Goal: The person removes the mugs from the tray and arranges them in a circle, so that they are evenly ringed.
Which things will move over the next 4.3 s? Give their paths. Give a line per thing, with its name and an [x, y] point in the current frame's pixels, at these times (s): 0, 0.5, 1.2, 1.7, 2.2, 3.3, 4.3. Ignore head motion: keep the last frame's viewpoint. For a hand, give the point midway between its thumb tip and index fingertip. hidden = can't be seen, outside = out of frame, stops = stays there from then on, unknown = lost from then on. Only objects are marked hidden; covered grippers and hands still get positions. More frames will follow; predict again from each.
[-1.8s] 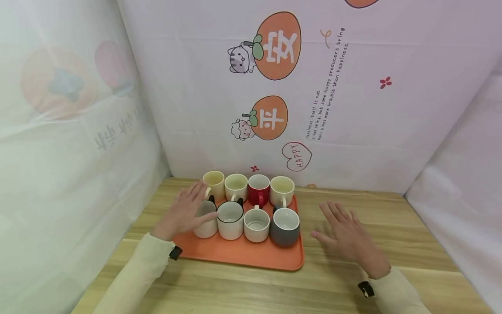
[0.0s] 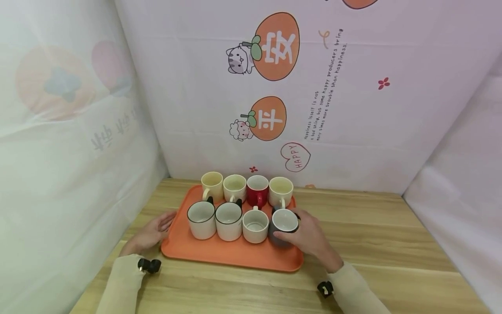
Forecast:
dark gray mug: [283, 228] [284, 229] [307, 224] [341, 203] [351, 196] [350, 202] [350, 200]
right hand: [285, 223] [286, 224] [312, 219] [346, 198] [357, 189] [359, 194] [295, 205]

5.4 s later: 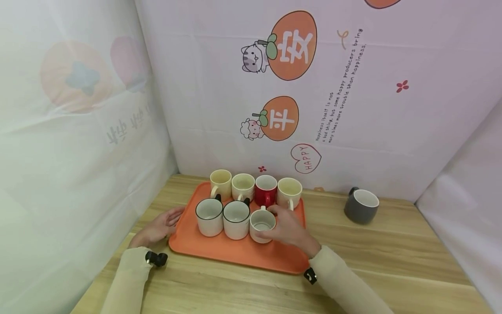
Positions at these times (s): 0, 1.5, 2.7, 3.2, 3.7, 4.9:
short off-white mug: [262, 226] [306, 230] [337, 223] [339, 220] [342, 217] [341, 215]
right hand: [265, 224] [307, 229] [342, 219] [349, 222] [353, 221] [327, 207]

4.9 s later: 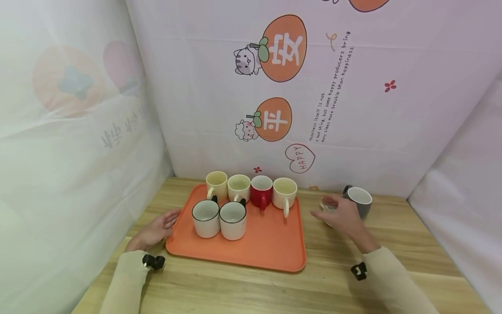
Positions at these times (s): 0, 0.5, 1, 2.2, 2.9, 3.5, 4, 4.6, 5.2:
white mug with black rim: [232, 221] [232, 221] [232, 221] [264, 233] [346, 241] [389, 228] [390, 213] [386, 211] [385, 210]
right hand: [321, 205] [269, 210] [240, 216] [269, 227] [353, 235] [398, 221] [400, 206] [395, 204] [390, 192]

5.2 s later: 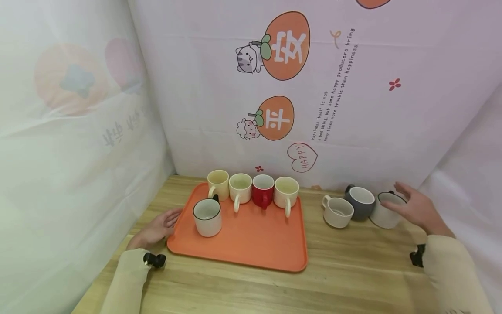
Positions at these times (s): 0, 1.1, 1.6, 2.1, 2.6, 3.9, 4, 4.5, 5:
white mug with black rim: [208, 217] [208, 217] [208, 217] [208, 217] [210, 225] [319, 246] [335, 247] [408, 244] [423, 229]
right hand: [393, 192] [256, 209] [222, 212] [209, 214] [213, 220] [324, 240] [340, 241] [417, 237] [437, 223]

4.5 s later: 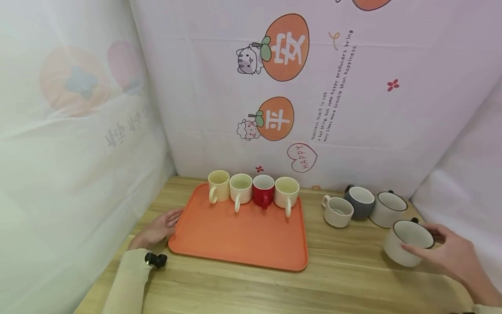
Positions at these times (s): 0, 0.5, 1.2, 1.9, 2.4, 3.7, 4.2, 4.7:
white mug with black rim: [408, 242] [422, 227] [415, 228] stops
right hand: [416, 236] [436, 222] [432, 222] [414, 209] [344, 205] [288, 202] [297, 202] [314, 201]

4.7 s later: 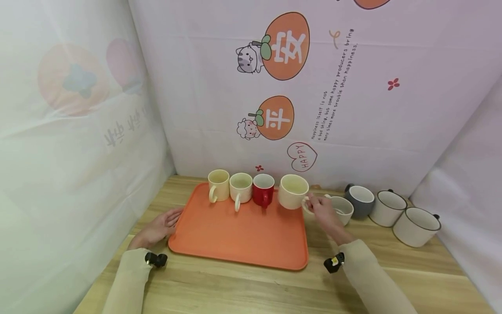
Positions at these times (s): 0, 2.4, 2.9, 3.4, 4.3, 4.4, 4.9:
wide cream mug: [293, 191] hidden [428, 253] stops

